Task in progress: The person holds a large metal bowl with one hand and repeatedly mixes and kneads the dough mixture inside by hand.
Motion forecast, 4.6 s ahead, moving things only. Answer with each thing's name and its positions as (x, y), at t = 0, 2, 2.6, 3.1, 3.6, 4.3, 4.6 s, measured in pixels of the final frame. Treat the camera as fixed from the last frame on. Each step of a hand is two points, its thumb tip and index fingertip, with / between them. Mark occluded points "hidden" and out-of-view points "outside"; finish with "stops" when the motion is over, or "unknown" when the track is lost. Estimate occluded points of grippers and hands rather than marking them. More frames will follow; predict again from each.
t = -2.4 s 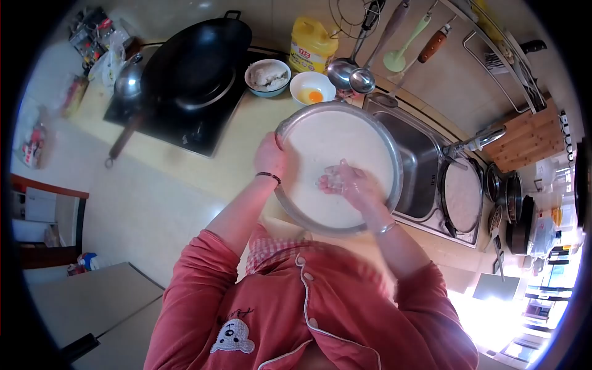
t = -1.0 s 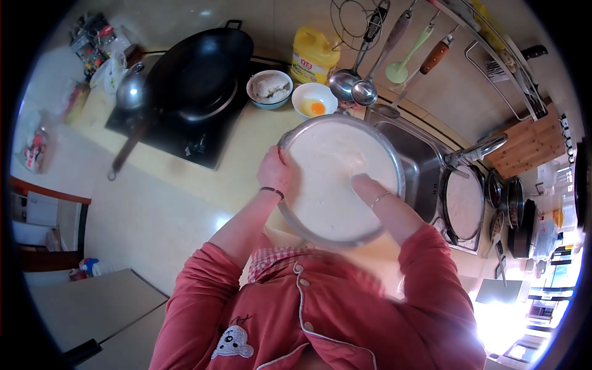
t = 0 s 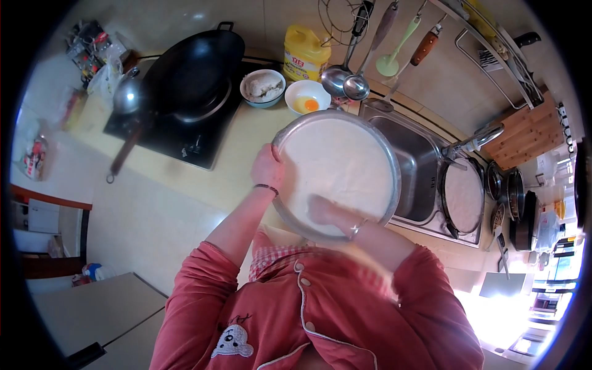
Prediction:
right hand: (313, 217)/(316, 218) (336, 162)/(319, 172) (329, 176)/(320, 173) (338, 164)/(318, 173) (329, 172)/(325, 174) (339, 171)/(323, 171) (331, 181)/(322, 171)

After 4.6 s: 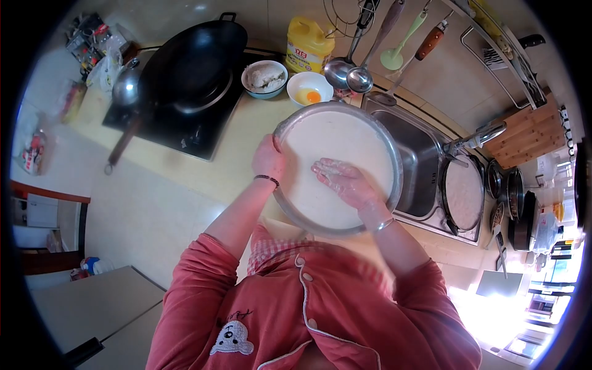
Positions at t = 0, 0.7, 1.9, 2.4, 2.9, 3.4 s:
right hand: (333, 173)/(324, 163) (332, 170)/(324, 161) (326, 159)/(325, 161) (308, 191)/(308, 193) (310, 202)/(309, 201) (331, 170)/(318, 172)

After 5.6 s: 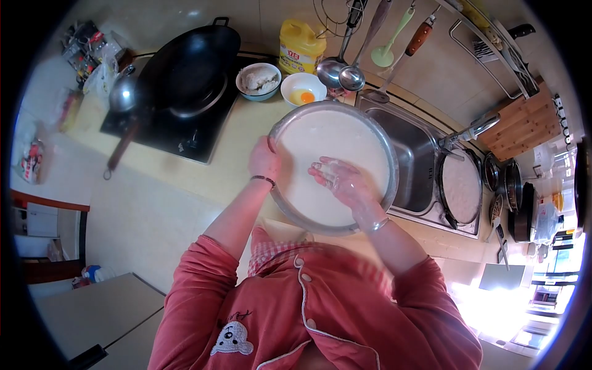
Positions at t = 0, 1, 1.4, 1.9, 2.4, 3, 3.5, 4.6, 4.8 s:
right hand: (335, 164)/(323, 161) (327, 169)/(323, 159) (328, 167)/(322, 160) (323, 167)/(318, 161) (312, 160)/(308, 158) (316, 153)/(318, 159) (335, 187)/(335, 188) (314, 158)/(312, 168) (325, 151)/(323, 157)

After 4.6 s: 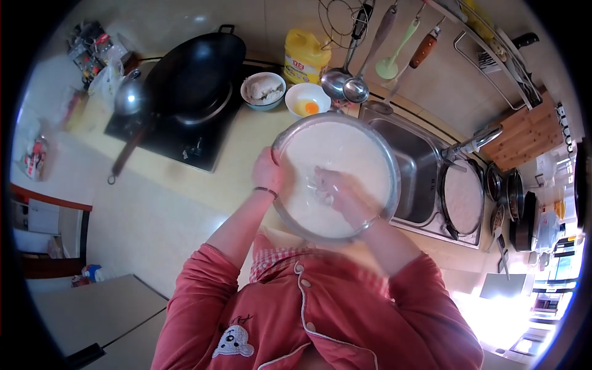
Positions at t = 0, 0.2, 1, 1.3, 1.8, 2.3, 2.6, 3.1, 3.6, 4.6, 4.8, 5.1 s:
right hand: (317, 170)/(315, 179) (328, 163)/(325, 170) (331, 172)/(321, 167) (336, 170)/(326, 167) (330, 173)/(325, 169) (338, 180)/(329, 170) (334, 176)/(325, 170) (340, 174)/(329, 170) (341, 170)/(327, 176) (327, 187)/(325, 183) (323, 191)/(322, 189) (303, 200)/(305, 199)

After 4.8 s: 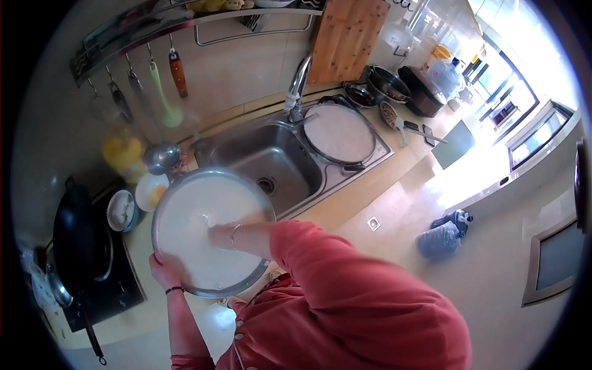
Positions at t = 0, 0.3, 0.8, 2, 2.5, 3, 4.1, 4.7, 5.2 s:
right hand: (221, 244)/(220, 243) (214, 263)/(215, 261) (201, 277)/(204, 277) (190, 235)/(205, 245) (196, 243)/(201, 251) (192, 251)/(190, 248) (240, 249)/(239, 249) (222, 263)/(225, 267) (194, 232)/(191, 235)

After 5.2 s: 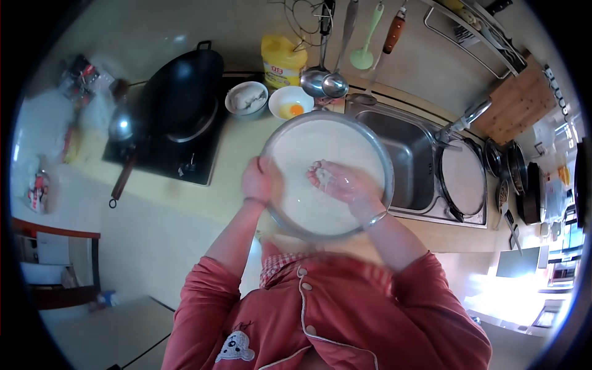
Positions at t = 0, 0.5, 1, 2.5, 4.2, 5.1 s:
right hand: (326, 165)/(320, 165) (321, 168)/(318, 168) (328, 162)/(317, 169) (322, 173)/(318, 170) (321, 172)/(315, 174) (323, 177)/(314, 167)

